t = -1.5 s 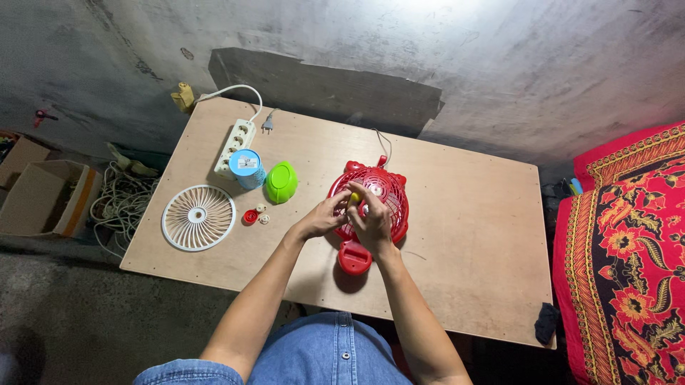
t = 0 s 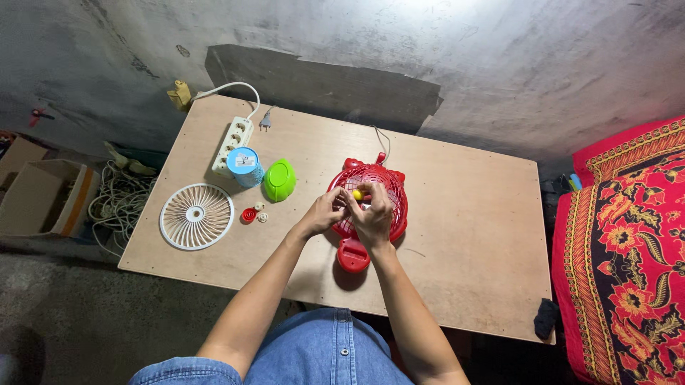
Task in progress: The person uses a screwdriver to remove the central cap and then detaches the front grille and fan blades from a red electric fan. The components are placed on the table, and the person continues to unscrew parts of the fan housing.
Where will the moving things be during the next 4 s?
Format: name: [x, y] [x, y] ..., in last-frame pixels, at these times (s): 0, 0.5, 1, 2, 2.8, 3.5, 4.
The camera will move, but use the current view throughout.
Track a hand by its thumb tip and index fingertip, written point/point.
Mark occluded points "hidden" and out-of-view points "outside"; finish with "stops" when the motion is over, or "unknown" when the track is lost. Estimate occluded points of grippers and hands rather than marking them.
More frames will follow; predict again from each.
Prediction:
right hand: [348, 193]/[360, 187] [345, 195]/[355, 178] [346, 199]/[347, 179] [347, 202]/[345, 182] [348, 198]/[354, 181] [344, 194]/[357, 181] [347, 205]/[345, 183]

